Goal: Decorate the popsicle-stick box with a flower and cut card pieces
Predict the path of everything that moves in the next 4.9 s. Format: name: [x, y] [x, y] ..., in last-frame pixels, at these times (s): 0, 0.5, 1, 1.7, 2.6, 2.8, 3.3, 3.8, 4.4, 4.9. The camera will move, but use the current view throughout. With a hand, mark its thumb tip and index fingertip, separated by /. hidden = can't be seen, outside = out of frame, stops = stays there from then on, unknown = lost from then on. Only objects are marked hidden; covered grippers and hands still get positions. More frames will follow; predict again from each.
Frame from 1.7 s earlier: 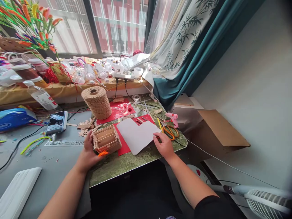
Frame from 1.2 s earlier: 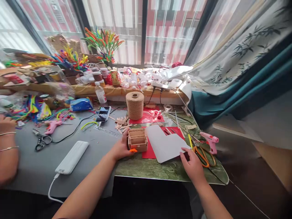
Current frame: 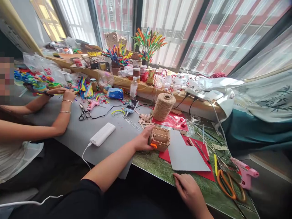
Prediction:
small orange flower: [154, 145] [155, 145] [155, 145] [154, 143] [155, 145] [156, 146] [153, 141] [150, 140] [149, 132] [156, 139]
left hand: [154, 149]/[155, 126] [156, 146]/[157, 125] [157, 146]/[155, 123] [157, 146]/[155, 124] [155, 149]/[158, 143] [156, 146]/[158, 144] [155, 141]/[155, 140] [153, 141]/[151, 138] [150, 130]/[146, 127] [157, 137]/[151, 135]
right hand: [177, 180]/[173, 174] [180, 178]/[175, 174] [182, 177]/[179, 176] [180, 177]/[176, 176] [180, 176]/[176, 174] [180, 176]/[176, 175] [180, 177]/[177, 175] [181, 176]/[178, 175] [182, 177]/[180, 176] [182, 177]/[180, 177]

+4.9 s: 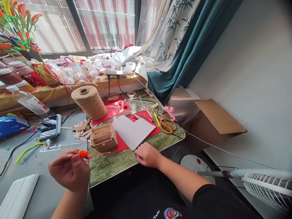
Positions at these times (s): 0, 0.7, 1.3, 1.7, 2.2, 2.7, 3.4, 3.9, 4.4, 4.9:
popsicle-stick box: [104, 137] [104, 137] [104, 137] [104, 137] [104, 137] [100, 137] [95, 133] [97, 133] [98, 133] [91, 133]
small orange flower: [83, 155] [68, 158] [76, 148] stops
white notched card sheet: [133, 131] [133, 131] [133, 131] [133, 131] [133, 131] [128, 129] [128, 138] [125, 138] [127, 144] [128, 145]
left hand: [79, 154]/[72, 157] [74, 161]/[63, 155] [83, 161]/[86, 159] [97, 158]/[79, 141] [104, 149]/[84, 130] [102, 146]/[82, 130] [98, 143]/[81, 129] [99, 143]/[81, 127] [100, 143]/[84, 126] [97, 141]/[84, 129]
right hand: [138, 155]/[137, 156] [136, 157]/[134, 159] [135, 157]/[133, 159] [136, 156]/[134, 158] [139, 152]/[134, 150] [142, 131]/[136, 129] [139, 152]/[133, 151] [140, 143]/[130, 141] [141, 154]/[132, 152] [136, 162]/[131, 153]

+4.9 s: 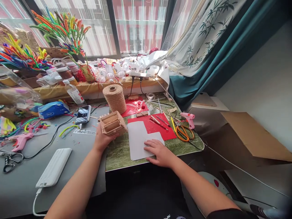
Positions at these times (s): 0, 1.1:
popsicle-stick box: [113, 124] [131, 126]
left hand: [118, 132]/[109, 120] [137, 134]/[120, 121]

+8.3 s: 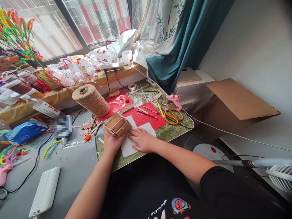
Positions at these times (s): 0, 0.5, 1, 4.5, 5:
popsicle-stick box: hidden hidden [101, 127] [114, 129] [111, 126]

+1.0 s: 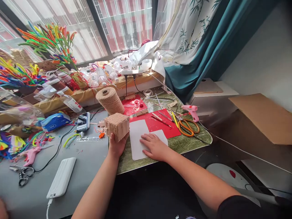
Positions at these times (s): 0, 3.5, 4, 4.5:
popsicle-stick box: [117, 127] [128, 131] [125, 127] [124, 125]
left hand: [113, 131]/[119, 123] [135, 138]/[122, 124] [133, 138]/[119, 124] [132, 134]/[118, 122]

